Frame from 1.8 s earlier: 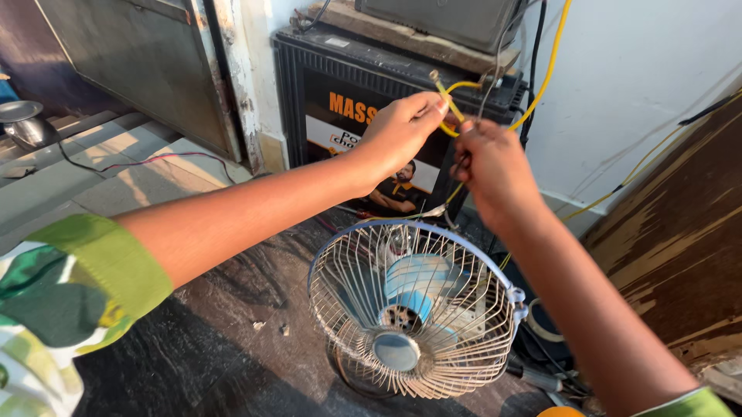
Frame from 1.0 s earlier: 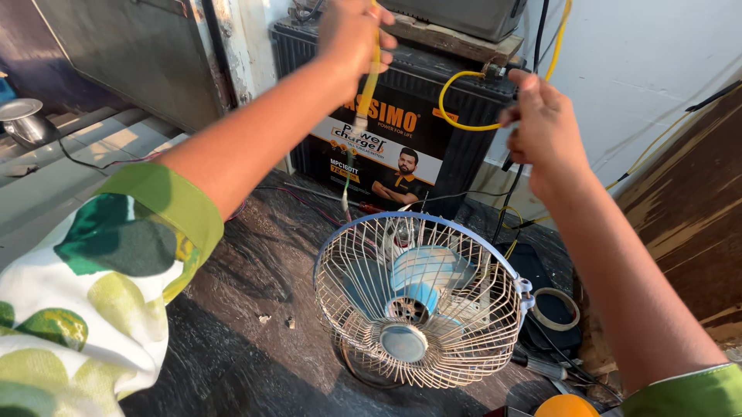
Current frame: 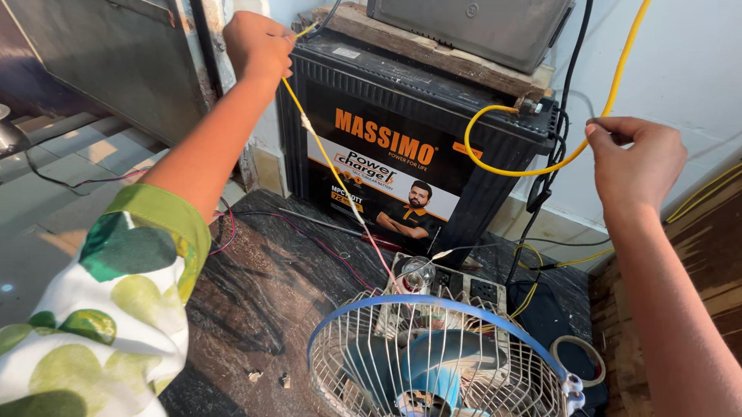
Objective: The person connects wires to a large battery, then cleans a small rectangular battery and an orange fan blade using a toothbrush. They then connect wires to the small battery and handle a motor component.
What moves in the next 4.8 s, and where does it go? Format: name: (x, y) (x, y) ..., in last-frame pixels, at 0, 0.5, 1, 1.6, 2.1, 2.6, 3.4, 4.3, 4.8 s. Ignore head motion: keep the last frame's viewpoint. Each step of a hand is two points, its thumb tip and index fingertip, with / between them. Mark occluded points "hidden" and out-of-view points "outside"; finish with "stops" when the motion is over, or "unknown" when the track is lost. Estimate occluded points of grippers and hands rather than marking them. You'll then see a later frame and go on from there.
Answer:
thin yellow fan lead wire: (308, 127) (308, 138) (302, 150) (297, 156) (305, 147) (311, 136) (321, 122) stops
thin black fan lead wire: (568, 243) (578, 238) (581, 250) (585, 243) (587, 240) (581, 240) (564, 215) (549, 213) (536, 214)
left hand: (287, 37)/(292, 36) (291, 52)/(293, 50) (302, 64)/(296, 64) (299, 68)/(294, 69) (283, 63)/(279, 60) (294, 50)/(288, 58) (305, 43)/(300, 46) stops
right hand: (593, 128)/(600, 122) (600, 119)/(597, 113) (581, 134)/(580, 116) (588, 125)/(585, 121) (585, 124)/(583, 118) (587, 122)/(587, 118) (585, 107)/(588, 108) (570, 109)/(575, 106) (550, 117)/(556, 111)

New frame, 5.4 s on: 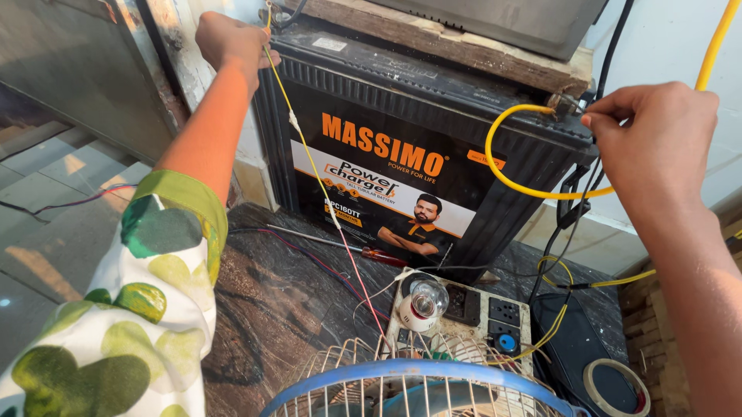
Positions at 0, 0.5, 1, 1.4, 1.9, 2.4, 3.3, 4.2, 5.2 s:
thin yellow fan lead wire: (294, 123) (294, 120) (294, 117) (294, 120) (295, 120) (300, 118) (283, 163) (594, 34) (483, 179)
thin black fan lead wire: (565, 249) (561, 248) (575, 235) (568, 233) (568, 240) (558, 245) (487, 214) (461, 241) (254, 170)
right hand: (600, 114)/(604, 107) (591, 93)/(595, 92) (596, 102)/(598, 96) (607, 110)/(610, 102) (598, 116)/(605, 105) (604, 120)/(608, 118) (661, 32)/(657, 42) (647, 10)/(605, 19) (645, 93)/(627, 87)

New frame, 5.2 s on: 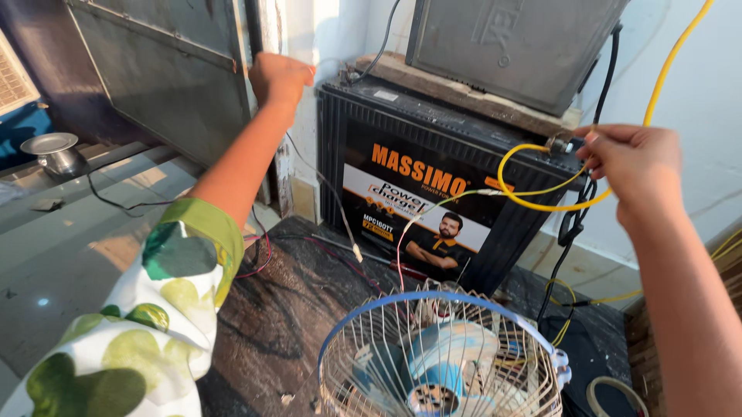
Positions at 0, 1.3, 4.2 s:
thin yellow fan lead wire: (493, 192) (501, 208) (505, 219)
thin black fan lead wire: (319, 176) (338, 186) hidden
left hand: (312, 75)/(310, 67) (322, 51)/(330, 77) unknown
right hand: (605, 133)/(594, 130) (571, 160)/(575, 159) (562, 167)/(561, 159)

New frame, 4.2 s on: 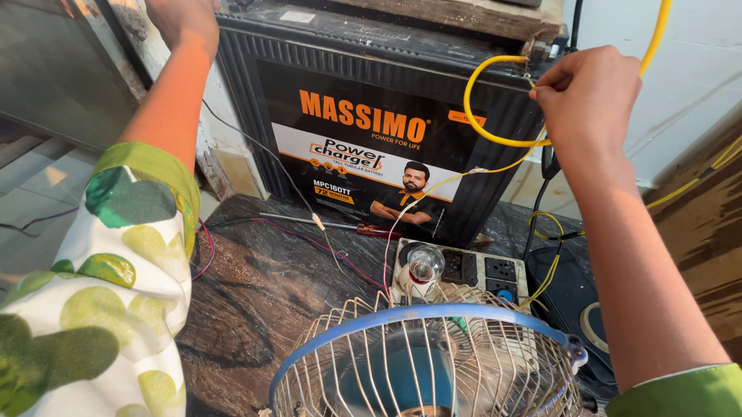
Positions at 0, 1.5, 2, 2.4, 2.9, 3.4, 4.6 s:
thin yellow fan lead wire: (479, 170) (491, 183) (492, 171) (494, 179) (578, 284) (577, 354) outside
thin black fan lead wire: hidden (274, 154) (277, 149) (281, 165) (257, 253) (292, 297) outside
right hand: (544, 93)/(542, 83) (546, 103)/(547, 94) (543, 101)/(544, 92) (543, 94)/(546, 84) (588, 171)/(593, 160) (617, 319)/(617, 301) (667, 365)/(608, 280)

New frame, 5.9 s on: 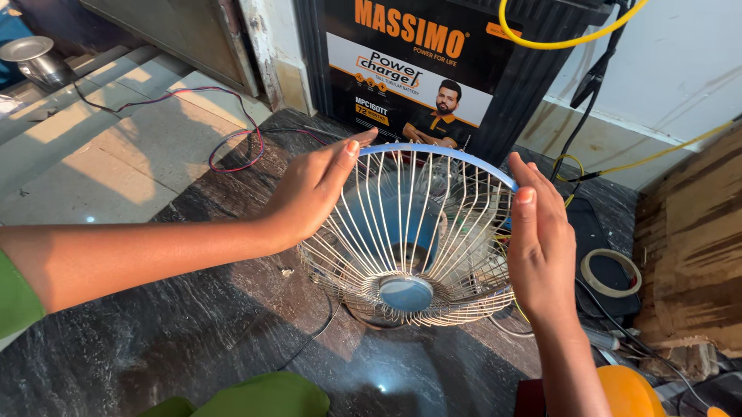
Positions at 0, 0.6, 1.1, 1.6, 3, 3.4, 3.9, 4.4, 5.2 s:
left hand: (353, 146)/(369, 132) (359, 137)/(379, 122) (367, 138)/(387, 133) (368, 139)/(387, 131) (370, 140)/(390, 135) (368, 145)/(385, 135) (329, 155)/(347, 165) (280, 132)/(302, 157) (529, 317)/(586, 291)
right hand: (533, 186)/(521, 157) (537, 181)/(530, 153) (536, 177)/(527, 155) (536, 181)/(522, 162) (537, 182)/(521, 164) (533, 196)/(522, 174) (550, 258)/(537, 223) (480, 252)/(474, 229) outside/(683, 400)

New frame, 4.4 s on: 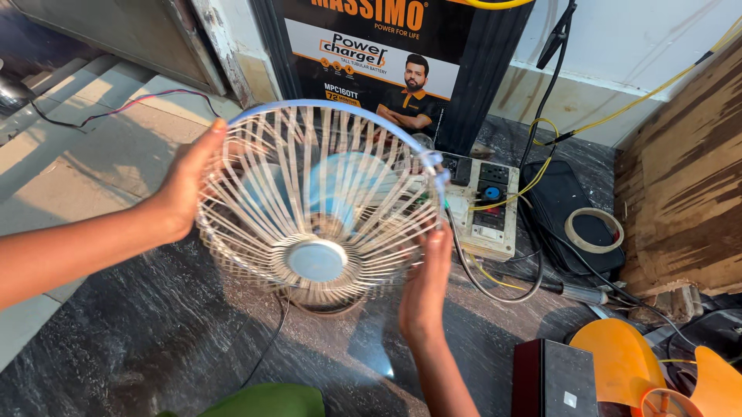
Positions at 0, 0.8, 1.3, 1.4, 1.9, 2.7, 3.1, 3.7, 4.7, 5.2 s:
small red and black rectangular battery: (556, 379) (556, 379) (556, 379) outside (557, 399) (544, 380) (539, 367) (527, 381) (539, 351) (522, 371)
red and white toothbrush: hidden hidden outside outside outside outside outside hidden outside (545, 416)
left hand: (219, 126)/(252, 151) (489, 292)/(542, 259) (571, 370)/(605, 383) (569, 375)/(589, 385) (533, 376)/(553, 358) (517, 368)/(499, 338) (516, 322)/(499, 317) (547, 381)/(469, 336) (517, 380)/(513, 305) (509, 356)/(489, 325)
right hand: (439, 231)/(438, 209) (672, 390)/(660, 362) outside/(621, 401) outside/(603, 404) outside/(571, 379) (571, 412)/(591, 354) (572, 385)/(576, 352) outside/(570, 408) outside outside

